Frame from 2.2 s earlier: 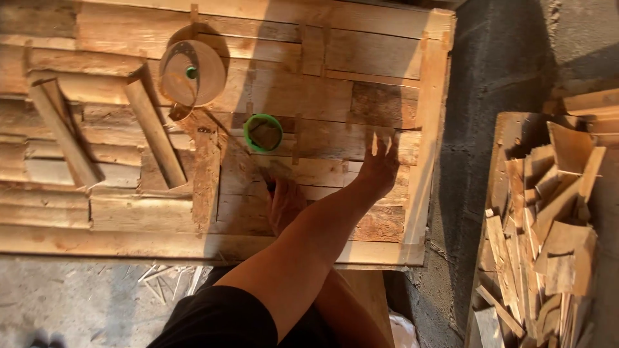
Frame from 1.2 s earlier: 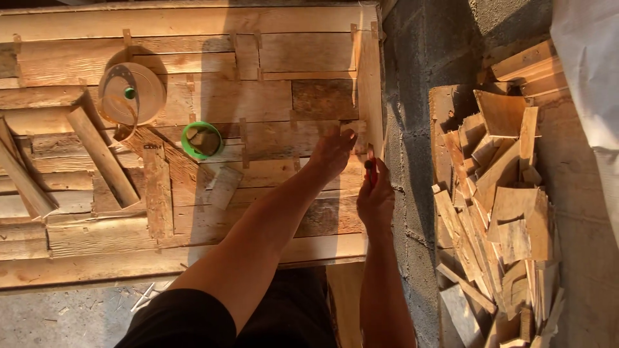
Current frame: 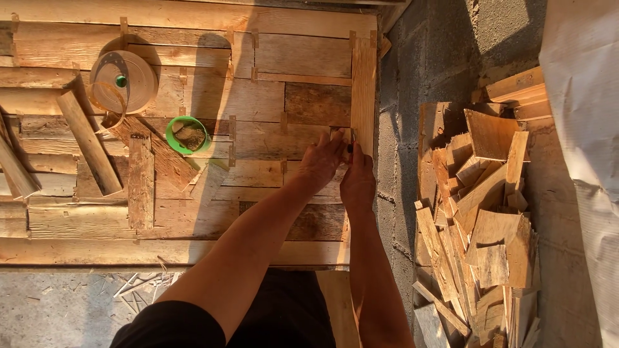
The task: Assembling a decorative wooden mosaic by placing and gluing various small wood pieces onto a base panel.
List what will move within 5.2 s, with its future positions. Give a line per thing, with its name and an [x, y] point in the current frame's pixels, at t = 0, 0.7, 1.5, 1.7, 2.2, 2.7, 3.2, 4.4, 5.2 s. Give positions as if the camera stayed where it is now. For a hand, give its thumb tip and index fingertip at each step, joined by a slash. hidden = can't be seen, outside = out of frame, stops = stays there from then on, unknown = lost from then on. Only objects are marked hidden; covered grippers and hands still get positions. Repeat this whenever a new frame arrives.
red utility knife: [351, 150] [352, 150] [350, 149] [349, 152] [350, 163] [349, 182] [353, 166] [349, 155] [350, 187]
right hand: [351, 167]/[358, 142] [353, 164]/[359, 141] [350, 174]/[356, 142] [352, 176]/[356, 146] [354, 185]/[356, 159] [354, 197]/[352, 177] [357, 182]/[358, 164] [350, 176]/[353, 151] [356, 198]/[361, 181]

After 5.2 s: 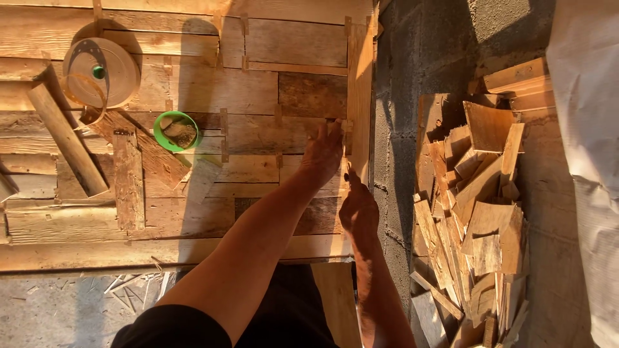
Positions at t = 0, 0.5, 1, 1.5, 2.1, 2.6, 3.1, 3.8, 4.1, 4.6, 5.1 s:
red utility knife: [348, 176] [361, 131] [370, 126] [324, 112] [308, 131] [306, 128] [301, 132] [301, 152] [303, 159] [305, 157] [300, 130]
small pale wood veneer piece: [345, 134] [343, 135] [344, 137] [302, 125] [305, 125] [301, 122] [300, 121] [303, 124] [304, 125] [303, 127] [300, 122]
left hand: [332, 155]/[336, 129] [327, 156]/[334, 132] [321, 153]/[327, 134] [283, 138]/[288, 121] [298, 138]/[301, 123] [295, 138]/[300, 121] stops
right hand: [355, 188]/[359, 170] [352, 144]/[359, 141] [355, 135]/[358, 143] [314, 125]/[322, 126] [310, 145]/[315, 123] [309, 144]/[313, 118] [306, 147]/[308, 125] [305, 165]/[307, 143] [305, 171]/[308, 150] [307, 172]/[311, 150] [304, 141]/[308, 120]

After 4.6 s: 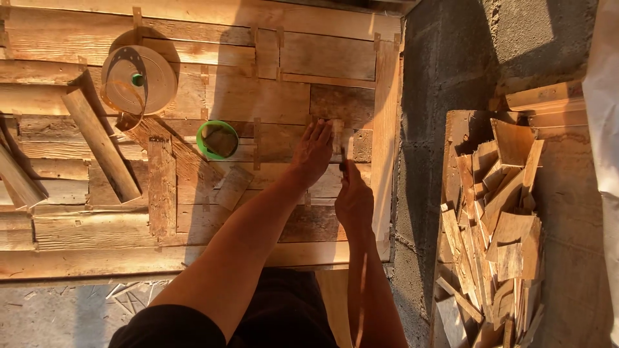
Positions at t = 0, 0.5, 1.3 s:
red utility knife: [343, 164] [339, 138] [336, 150]
right hand: [345, 179]/[349, 157] [342, 149]/[346, 129] [341, 162]/[342, 143]

